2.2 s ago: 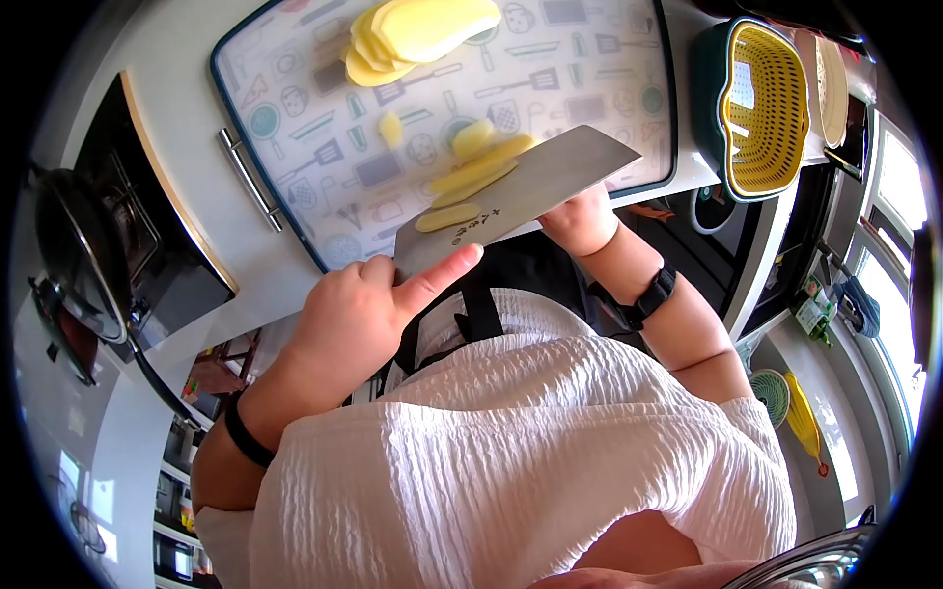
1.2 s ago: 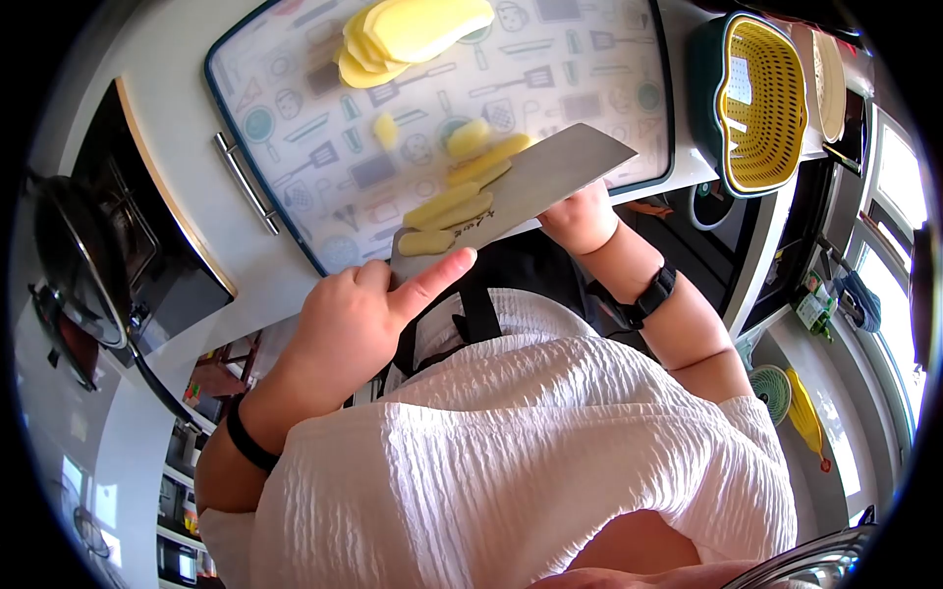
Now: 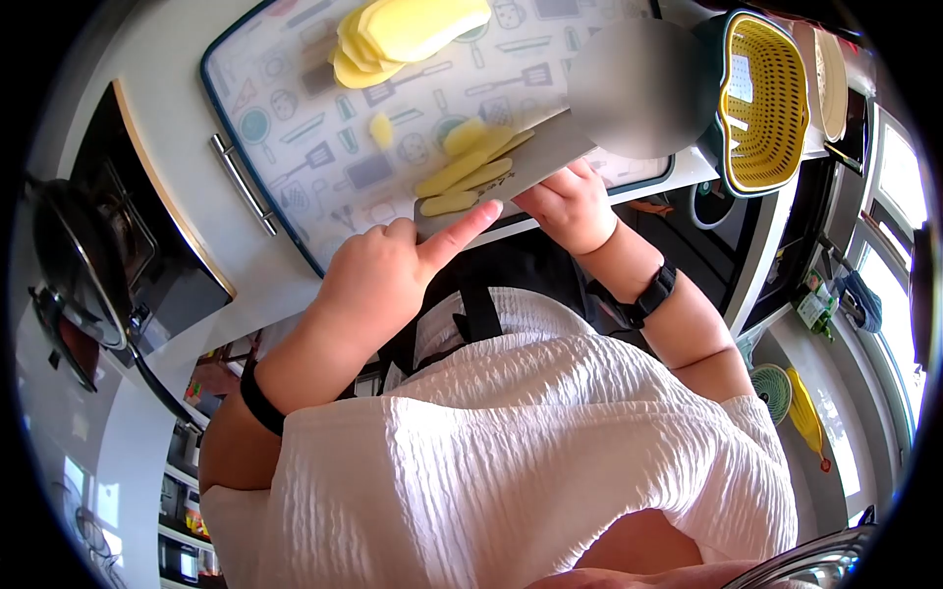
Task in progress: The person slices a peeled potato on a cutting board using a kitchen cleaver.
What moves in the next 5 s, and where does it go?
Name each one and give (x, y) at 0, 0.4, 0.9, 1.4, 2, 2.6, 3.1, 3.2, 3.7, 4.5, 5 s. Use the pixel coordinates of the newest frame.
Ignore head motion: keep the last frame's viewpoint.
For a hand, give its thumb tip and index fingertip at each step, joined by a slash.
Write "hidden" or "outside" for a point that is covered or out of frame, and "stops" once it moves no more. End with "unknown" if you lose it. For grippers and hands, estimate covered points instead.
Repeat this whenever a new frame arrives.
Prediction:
steel kitchen cleaver: (519, 168) (510, 201) (520, 169) (511, 206) (512, 203) (526, 192) (515, 202) (515, 202) (527, 165) (388, 225) (330, 268)
peeled potato chunk: (489, 153) (495, 156) (497, 157) (499, 157) (500, 157) (496, 159) (494, 162) (494, 162) (488, 172) (478, 191) (478, 191)
bunch of thin potato slices: (460, 186) (460, 186) (460, 186) (460, 186) (460, 186) (460, 186) (460, 186) (460, 186) (460, 186) (371, 281) (317, 279)
left hand: (412, 251)/(480, 209) (389, 302)/(454, 262) (419, 251)/(490, 208) (393, 303)/(455, 266) (396, 303)/(463, 265) (405, 285)/(474, 249) (396, 300)/(458, 263) (396, 301)/(459, 264) (419, 250)/(488, 210) (350, 324)/(390, 294) (308, 335)/(337, 312)
right hand: (521, 197)/(508, 186) (523, 196)/(510, 182) (521, 198)/(510, 187) (523, 196)/(506, 180) (524, 196)/(506, 178) (529, 192)/(517, 176) (529, 194)/(515, 181) (529, 192)/(517, 178) (526, 197)/(513, 180) (459, 238)/(441, 206) (375, 263)/(343, 261)

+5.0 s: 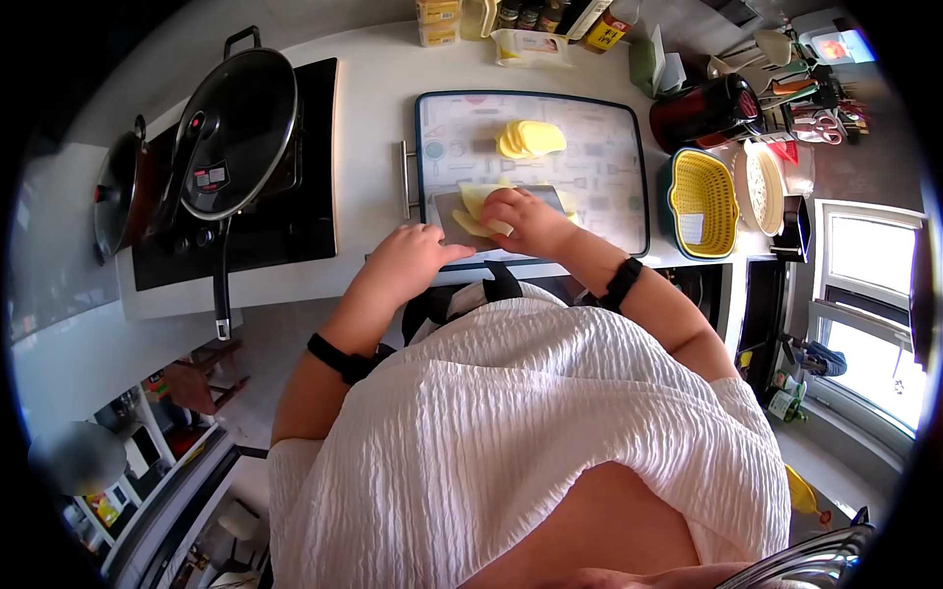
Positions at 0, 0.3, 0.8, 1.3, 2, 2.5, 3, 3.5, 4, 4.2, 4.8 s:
steel kitchen cleaver: (483, 216) (468, 228) (459, 239) (534, 181) (619, 203) (618, 200) (562, 199) (542, 176) (518, 208) (484, 200) (489, 195)
bunch of thin potato slices: (483, 211) (475, 212) (484, 188) (493, 185) (505, 181) (505, 181) (505, 181) (505, 181) (505, 181) hidden hidden
left hand: (440, 258)/(464, 253) (424, 264)/(447, 262) (394, 276)/(423, 272) (445, 233)/(487, 225) outside (526, 579)/outside (507, 239)/(535, 208) (493, 228)/(502, 205) (465, 252)/(492, 227) (441, 250)/(462, 224) (445, 237)/(465, 218)
right hand: (495, 236)/(486, 221) (497, 234)/(488, 223) (518, 190)/(510, 184) (582, 207)/(553, 210) (659, 215)/(645, 215) (656, 204)/(638, 208) (589, 197)/(572, 216) (573, 235)/(575, 222) (565, 239)/(566, 217) (589, 242)/(589, 223) (625, 269)/(621, 256)

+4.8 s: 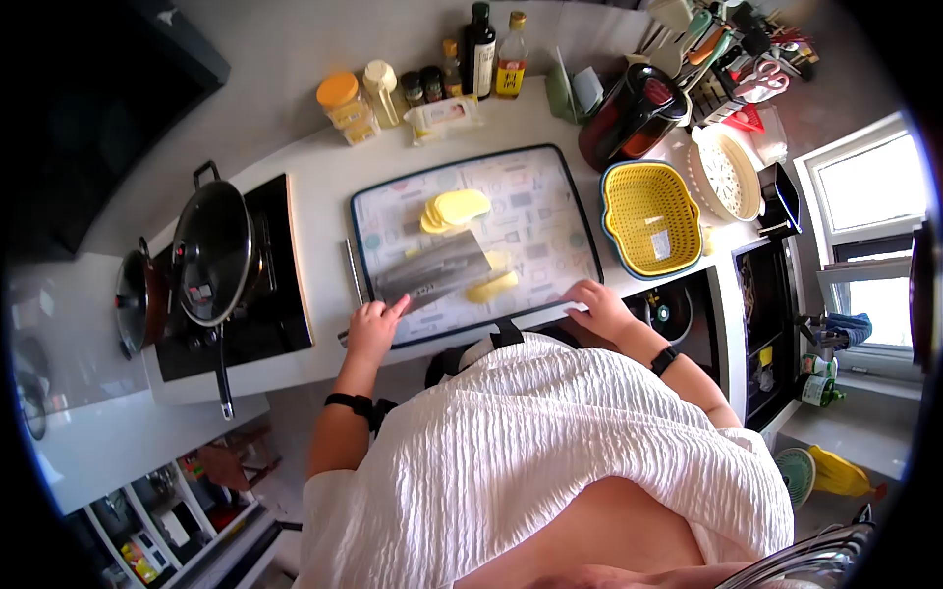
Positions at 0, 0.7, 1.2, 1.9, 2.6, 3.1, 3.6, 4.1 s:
left hand: (396, 317)/(408, 298) (389, 316)/(400, 291) (204, 352)/(199, 338) outside outside outside (377, 322)/(363, 304) (381, 318)/(365, 288)
right hand: (570, 312)/(564, 300) outside unknown

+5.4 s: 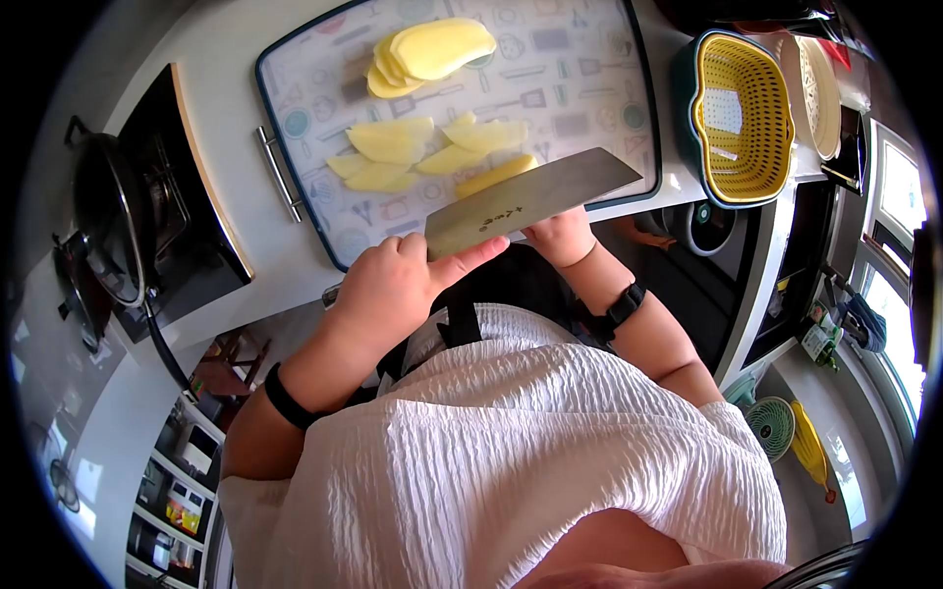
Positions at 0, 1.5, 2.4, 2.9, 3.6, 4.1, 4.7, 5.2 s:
steel kitchen cleaver: (522, 202) (524, 172) (534, 179) (523, 201) (534, 172) (522, 204) (528, 183) (518, 205)
left hand: (432, 266)/(494, 241) (432, 228)/(499, 202) (441, 238)/(508, 208) (415, 273)/(486, 241) (443, 230)/(508, 197) (416, 278)/(480, 243) (437, 245)/(503, 207) (414, 284)/(472, 248)

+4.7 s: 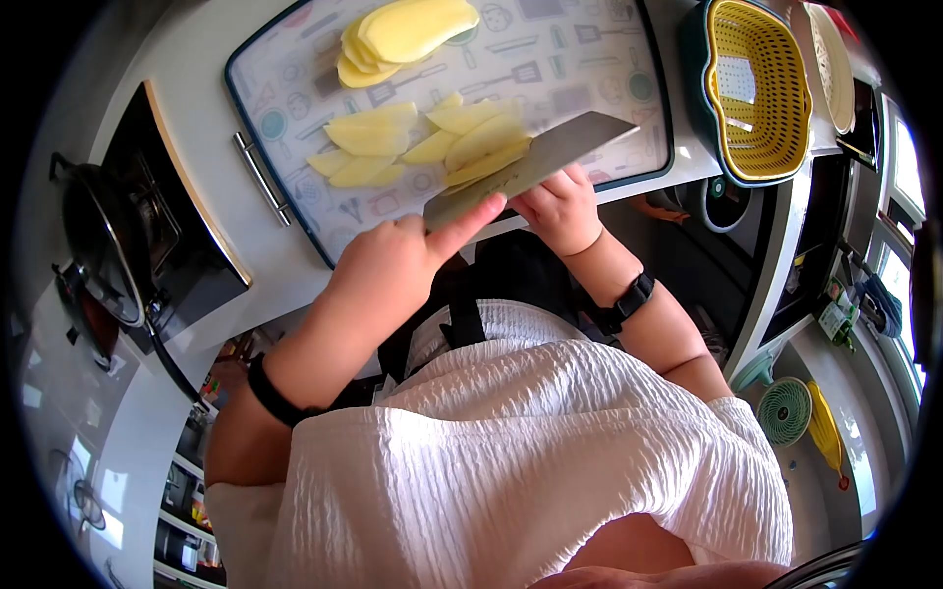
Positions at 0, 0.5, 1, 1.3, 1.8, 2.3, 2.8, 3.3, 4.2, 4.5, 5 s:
steel kitchen cleaver: (519, 169) (507, 196) (508, 196) (522, 165) (506, 200) (510, 204) (489, 174) (502, 199) stops
left hand: (424, 243)/(492, 198) (402, 286)/(460, 246) (402, 283)/(465, 240) (420, 237)/(487, 199) (399, 288)/(458, 248) (401, 290)/(463, 254) (387, 276)/(441, 231) (388, 285)/(445, 248) (378, 284)/(443, 249) (388, 284)/(452, 252) (385, 281)/(455, 243)
right hand: (511, 197)/(505, 179) (523, 190)/(507, 172) (519, 192)/(508, 172) (512, 197)/(508, 180) (514, 194)/(501, 168) (509, 183)/(503, 154) (516, 181)/(534, 161) (522, 178)/(538, 154) (509, 206)/(499, 189) stops

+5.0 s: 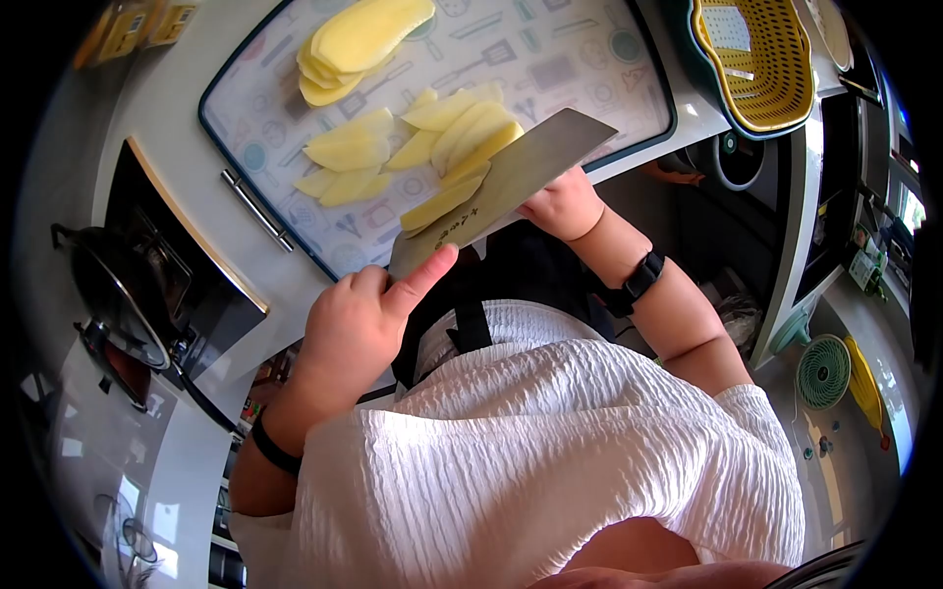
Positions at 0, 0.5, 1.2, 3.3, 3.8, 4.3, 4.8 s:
steel kitchen cleaver: (494, 187) (513, 153) (505, 191) (506, 183) (507, 183) (518, 163) (513, 133)
left hand: (389, 296)/(449, 249) (414, 246)/(476, 200) (393, 301)/(448, 255) (393, 292)/(448, 247) (393, 294)/(448, 246) (406, 270)/(466, 216) (414, 230)/(456, 172)

